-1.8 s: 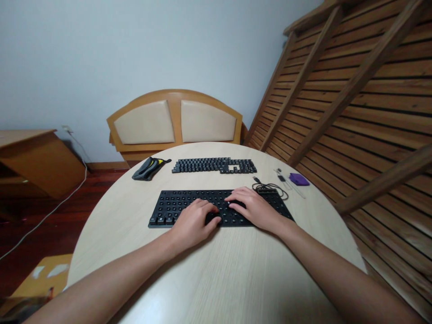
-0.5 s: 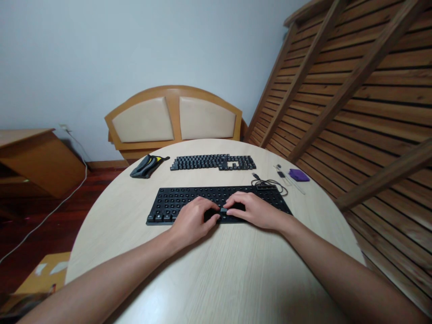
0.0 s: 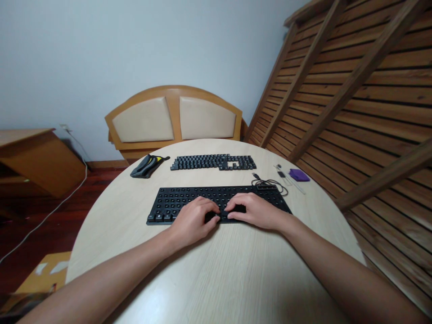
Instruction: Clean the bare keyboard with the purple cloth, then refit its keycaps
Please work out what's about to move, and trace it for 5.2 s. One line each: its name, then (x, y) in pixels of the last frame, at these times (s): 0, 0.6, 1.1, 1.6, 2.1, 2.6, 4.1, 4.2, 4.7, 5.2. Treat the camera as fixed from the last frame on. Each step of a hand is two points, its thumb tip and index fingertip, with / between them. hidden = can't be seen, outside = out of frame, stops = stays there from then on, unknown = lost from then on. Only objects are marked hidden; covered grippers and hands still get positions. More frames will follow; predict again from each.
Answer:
right hand: (228, 216)/(226, 213) (228, 217)/(225, 214) (228, 218)/(225, 216) (228, 219)/(224, 217) (227, 220)/(226, 214) (226, 221)/(225, 216) (226, 222)/(221, 201) (226, 221)/(221, 197) (227, 222)/(219, 195) (225, 220)/(222, 214)

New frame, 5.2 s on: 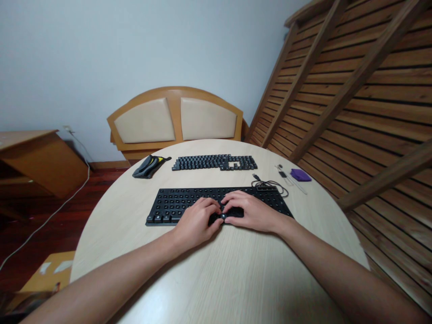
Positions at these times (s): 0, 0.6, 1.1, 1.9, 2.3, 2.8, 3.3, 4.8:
small black keycap: (236, 168) (236, 168) (236, 168) (236, 168) (236, 168) (236, 168) (236, 168) (225, 205)
right hand: (226, 221)/(223, 214) (224, 221)/(226, 219) (224, 222)/(224, 218) (225, 221)/(222, 218) (226, 221)/(222, 218) (226, 222)/(223, 218) (231, 190)/(229, 190) (229, 207)/(224, 204)

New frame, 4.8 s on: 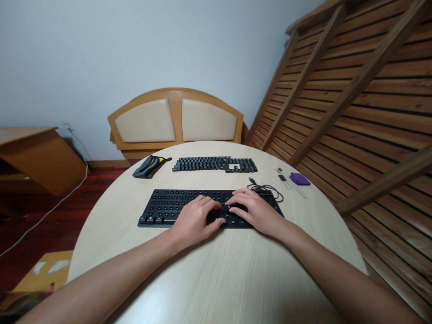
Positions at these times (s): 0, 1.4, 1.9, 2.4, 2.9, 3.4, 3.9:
small black keycap: (227, 207) (226, 218) stops
right hand: (230, 209)/(225, 205) (228, 219)/(225, 217) (228, 221)/(225, 217) (228, 223)/(225, 219) (228, 224)/(225, 222) (230, 225)/(228, 217) (230, 227)/(227, 217)

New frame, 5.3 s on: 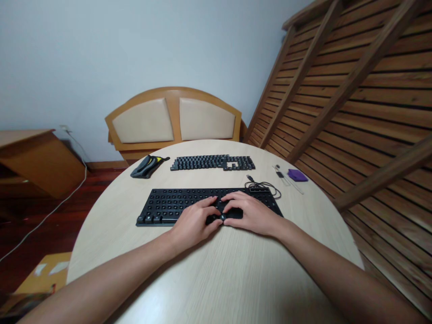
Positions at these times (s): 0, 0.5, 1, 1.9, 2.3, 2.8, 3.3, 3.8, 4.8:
right hand: (225, 222)/(224, 215) (224, 223)/(224, 216) (225, 222)/(223, 217) (224, 222)/(223, 218) (225, 223)/(223, 219) (225, 223)/(223, 217) (226, 222)/(224, 217) (225, 223)/(224, 217) (233, 179)/(231, 179)

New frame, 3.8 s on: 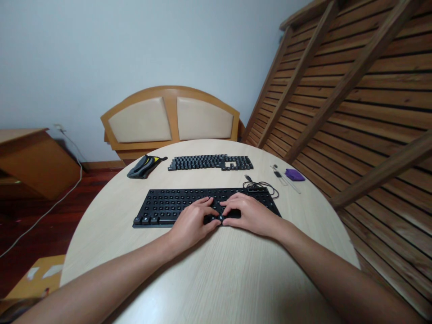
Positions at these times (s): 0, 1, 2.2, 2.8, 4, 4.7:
small black keycap: (236, 168) (236, 168) (226, 192) (224, 205) (223, 210) (224, 215)
right hand: (224, 223)/(223, 217) (231, 179)/(229, 178) (227, 194)/(224, 191) (226, 207)/(221, 204) (227, 212)/(222, 209) (226, 218)/(223, 213)

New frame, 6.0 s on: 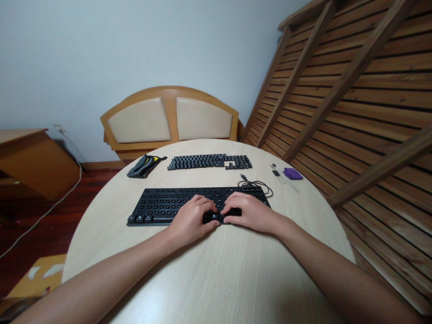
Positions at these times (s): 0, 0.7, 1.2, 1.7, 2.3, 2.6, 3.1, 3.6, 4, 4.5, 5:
right hand: (224, 221)/(221, 216) (224, 221)/(222, 216) (227, 222)/(223, 206) (230, 222)/(225, 191) (227, 224)/(223, 190) (227, 225)/(224, 192) (228, 225)/(224, 193) (227, 225)/(224, 195) (230, 203)/(230, 191) (242, 182)/(237, 178) (223, 222)/(222, 215)

